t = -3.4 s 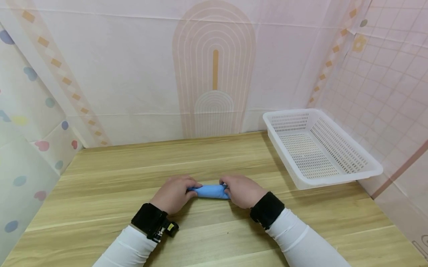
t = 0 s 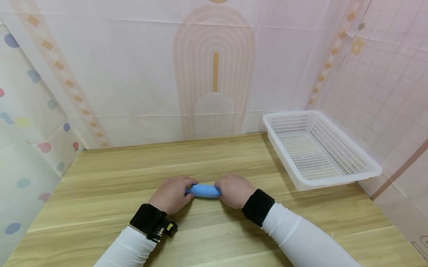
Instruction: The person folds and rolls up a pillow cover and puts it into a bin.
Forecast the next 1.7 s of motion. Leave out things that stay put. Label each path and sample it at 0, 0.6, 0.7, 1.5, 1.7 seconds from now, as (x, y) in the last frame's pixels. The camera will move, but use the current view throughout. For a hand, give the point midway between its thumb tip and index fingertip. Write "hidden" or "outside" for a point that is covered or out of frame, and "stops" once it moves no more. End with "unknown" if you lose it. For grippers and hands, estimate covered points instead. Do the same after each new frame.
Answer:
blue pillow cover: (207, 191) (207, 187) (207, 186) (220, 162) (231, 153)
left hand: (187, 188) (183, 178) (182, 177) (175, 174) (174, 175)
right hand: (210, 194) (212, 191) (213, 190) (229, 168) (238, 161)

